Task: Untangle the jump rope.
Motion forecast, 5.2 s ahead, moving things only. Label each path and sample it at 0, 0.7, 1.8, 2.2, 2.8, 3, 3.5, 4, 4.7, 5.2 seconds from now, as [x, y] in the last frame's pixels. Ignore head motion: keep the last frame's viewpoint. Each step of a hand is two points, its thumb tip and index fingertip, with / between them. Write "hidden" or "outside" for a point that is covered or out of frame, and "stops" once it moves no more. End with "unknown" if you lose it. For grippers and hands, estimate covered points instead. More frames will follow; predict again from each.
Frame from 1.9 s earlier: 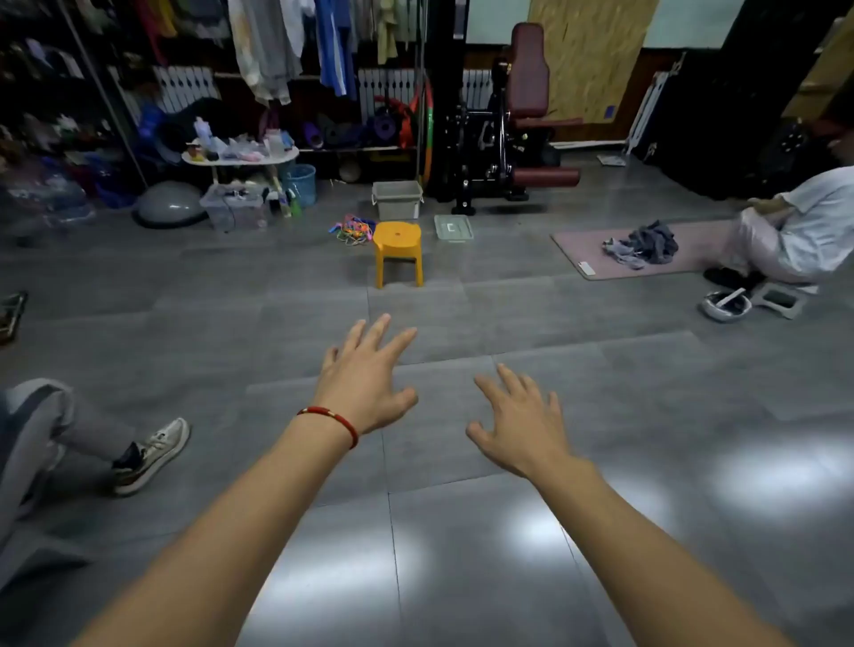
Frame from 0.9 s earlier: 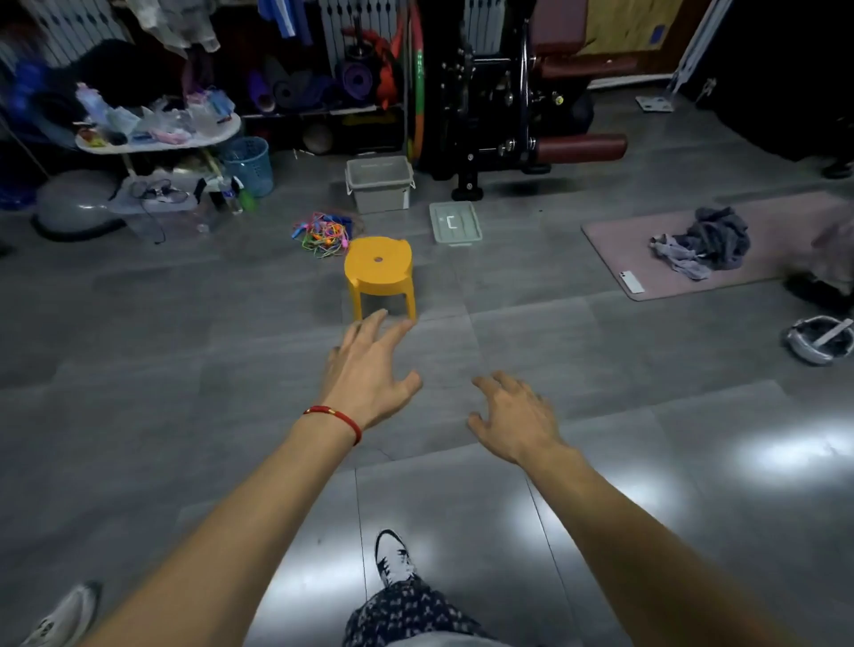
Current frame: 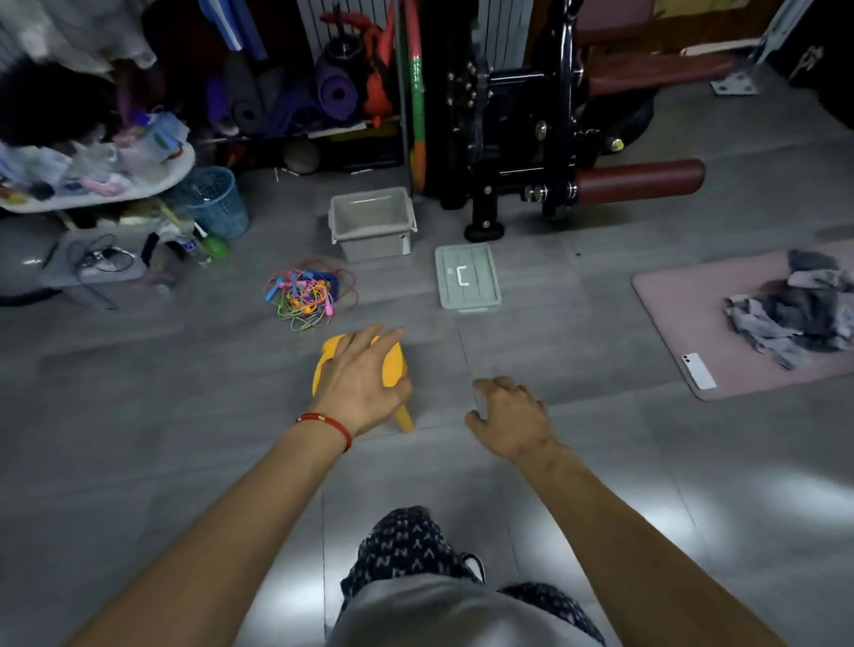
left hand: [404, 380]/[400, 331] [418, 206]/[408, 191] [336, 121]/[336, 128] [312, 146]/[307, 149] [333, 255]/[326, 248] [333, 263]/[326, 252] [346, 257]/[342, 241] [365, 259]/[364, 248] [370, 264]/[367, 257] [297, 270]/[292, 256]
right hand: [469, 412]/[478, 382] [466, 225]/[468, 210] [397, 138]/[402, 136] [370, 169]/[373, 171] [351, 273]/[352, 264] [342, 274]/[339, 264] [352, 256]/[347, 246] [390, 273]/[384, 264] [391, 283]/[390, 274] [324, 233]/[317, 227]

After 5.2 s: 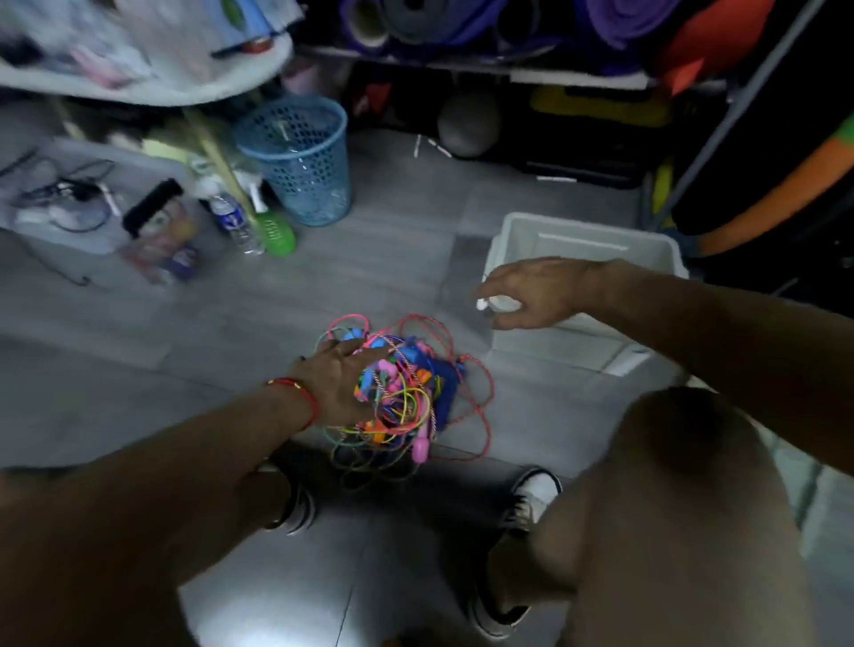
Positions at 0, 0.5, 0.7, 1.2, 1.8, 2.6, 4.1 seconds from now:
tangled bunch of colorful jump ropes: [398, 387] [398, 387] [388, 395] [383, 398] [395, 414] [387, 420] [398, 433]
left hand: [381, 413]/[384, 344] [338, 391]/[346, 343] [343, 376]/[344, 342] [408, 354]/[389, 355] [364, 344]/[350, 332] [320, 436]/[319, 416] [329, 489]/[331, 466]
right hand: [491, 317]/[474, 290] [430, 385]/[426, 361] [434, 386]/[444, 356] [460, 366]/[471, 350] [486, 428]/[482, 414] [383, 287]/[410, 295] [354, 375]/[357, 380]

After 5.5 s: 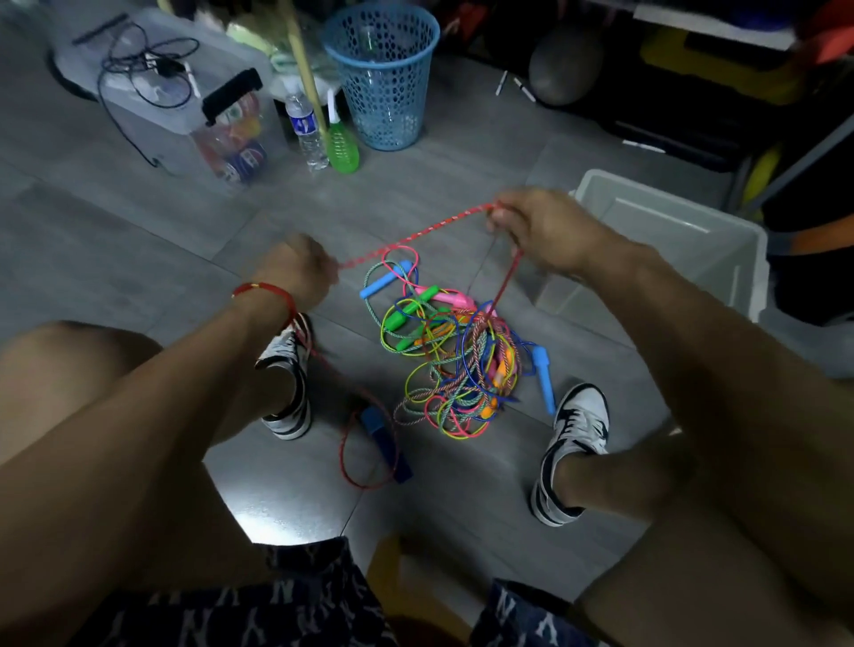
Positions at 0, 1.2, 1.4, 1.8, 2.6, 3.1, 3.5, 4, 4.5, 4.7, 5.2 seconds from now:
tangled bunch of colorful jump ropes: [460, 360] [454, 337] [461, 330] [473, 318] [491, 319] [474, 320] [475, 311] [502, 307] [491, 288] [499, 292] [504, 299]
left hand: [323, 269]/[327, 276] [428, 192]/[431, 226] [338, 146]/[358, 177] [466, 251]/[450, 186] [415, 254]/[402, 258] [505, 269]/[499, 267] [481, 246]/[485, 253] [437, 245]/[445, 244] [398, 208]/[414, 217] [442, 218]/[447, 211] [532, 283]/[504, 249]
right hand: [497, 216]/[494, 230] [475, 255]/[484, 266] [513, 278]/[516, 288] [483, 218]/[517, 223] [500, 247]/[515, 254] [487, 232]/[504, 251] [482, 265]/[491, 250] [541, 244]/[527, 251] [562, 245]/[560, 236] [549, 226]/[536, 218] [540, 210]/[527, 206]

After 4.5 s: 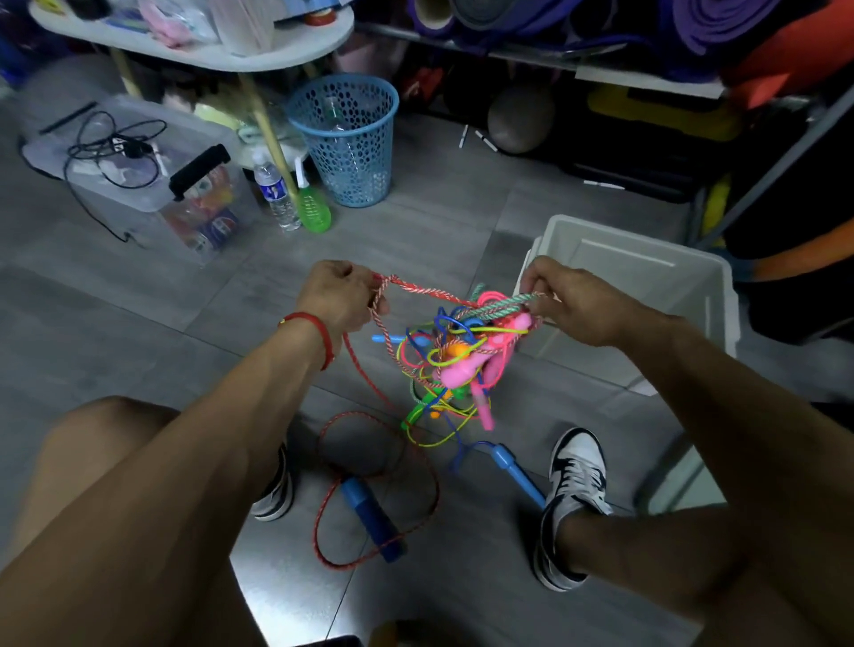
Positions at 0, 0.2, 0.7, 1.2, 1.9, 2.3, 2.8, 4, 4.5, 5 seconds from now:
tangled bunch of colorful jump ropes: [463, 354] [471, 359] [475, 368] [465, 364] [458, 360] [478, 367] [465, 370] [456, 401] [473, 383] [453, 389]
left hand: [361, 282]/[377, 291] [405, 290]/[410, 282] [501, 351]/[471, 314] [455, 326]/[448, 307] [404, 298]/[405, 279] [498, 349]/[478, 318] [458, 298]/[452, 306] [443, 283]/[450, 297] [365, 282]/[370, 286] [456, 312]/[451, 335]
right hand: [529, 304]/[526, 296] [513, 289]/[500, 281] [501, 278]/[487, 276] [500, 317]/[493, 301] [505, 307]/[504, 308] [479, 289]/[474, 301] [538, 318]/[527, 311] [467, 362]/[456, 325] [489, 323]/[489, 328] [475, 338]/[467, 328]

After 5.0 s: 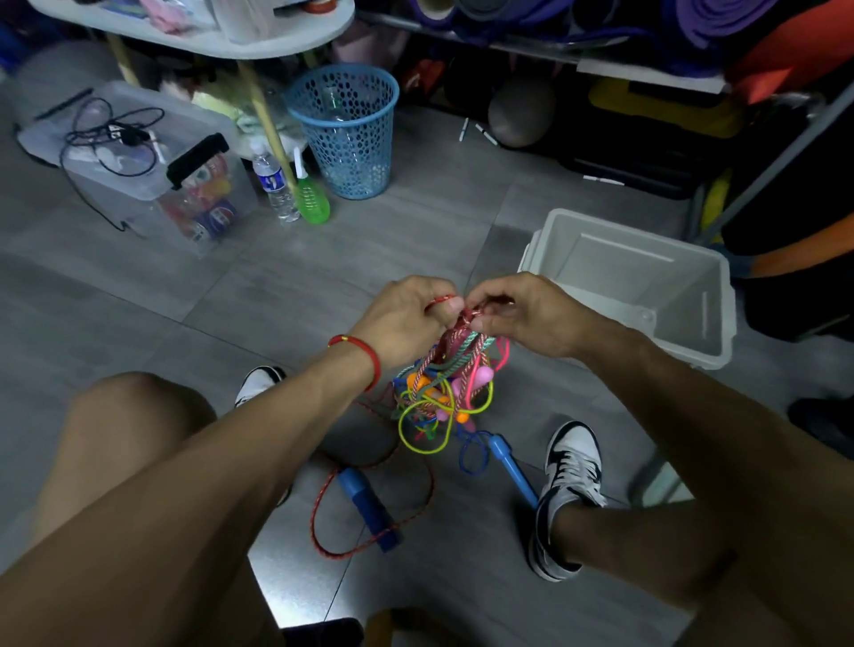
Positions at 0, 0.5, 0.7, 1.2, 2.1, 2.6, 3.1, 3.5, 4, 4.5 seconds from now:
tangled bunch of colorful jump ropes: [451, 378] [454, 361] [448, 365] [437, 364] [446, 371] [463, 356] [452, 385] [460, 353] [466, 361] [456, 343]
left hand: [455, 301]/[450, 324] [433, 273]/[442, 297] [425, 264]/[432, 288] [406, 257]/[419, 279] [455, 318]/[426, 289] [462, 295]/[435, 292] [431, 280]/[430, 283] [404, 290]/[388, 272] [440, 296]/[417, 274] [447, 276]/[418, 256]
right hand: [474, 328]/[466, 317] [479, 313]/[472, 294] [468, 311]/[469, 307] [440, 305]/[458, 303] [462, 299]/[457, 295] [479, 276]/[473, 276] [454, 347]/[438, 303] [478, 291]/[479, 297] [505, 319]/[507, 308] [503, 320]/[499, 255]

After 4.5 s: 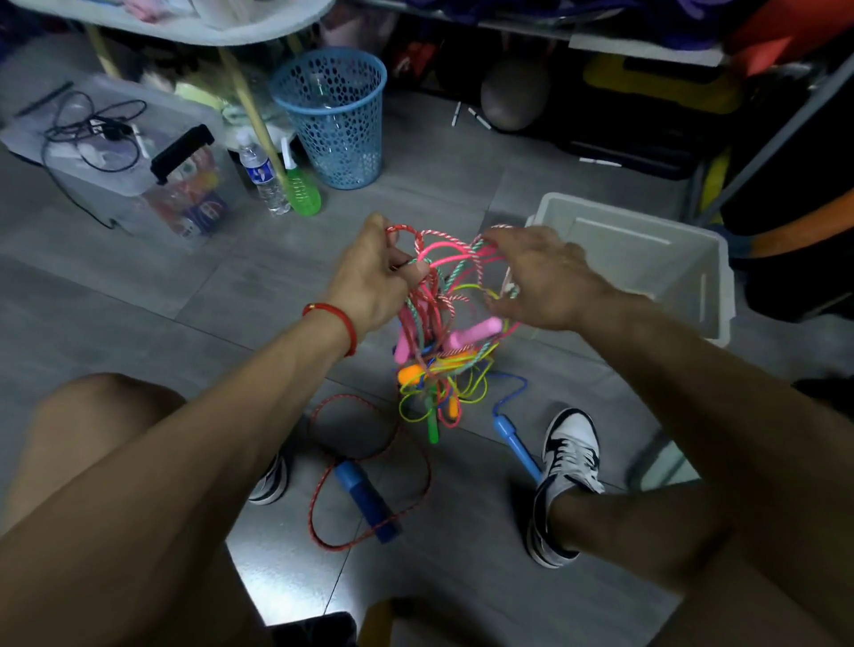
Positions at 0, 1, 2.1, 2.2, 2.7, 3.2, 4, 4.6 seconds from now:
tangled bunch of colorful jump ropes: [444, 334] [406, 349] [434, 349] [436, 352] [433, 356] [434, 355] [440, 368] [459, 400]
left hand: [432, 265]/[401, 245] [393, 269]/[354, 255] [426, 276]/[393, 254] [439, 284]/[399, 254] [413, 283]/[380, 245] [399, 297]/[382, 249] [382, 311]/[383, 279] [443, 346]/[419, 319]
right hand: [492, 309]/[487, 242] [399, 340]/[397, 337] [447, 291]/[462, 283] [440, 299]/[456, 289] [448, 300]/[436, 296] [452, 279]/[448, 279] [486, 322]/[513, 336] [471, 273]/[482, 305]

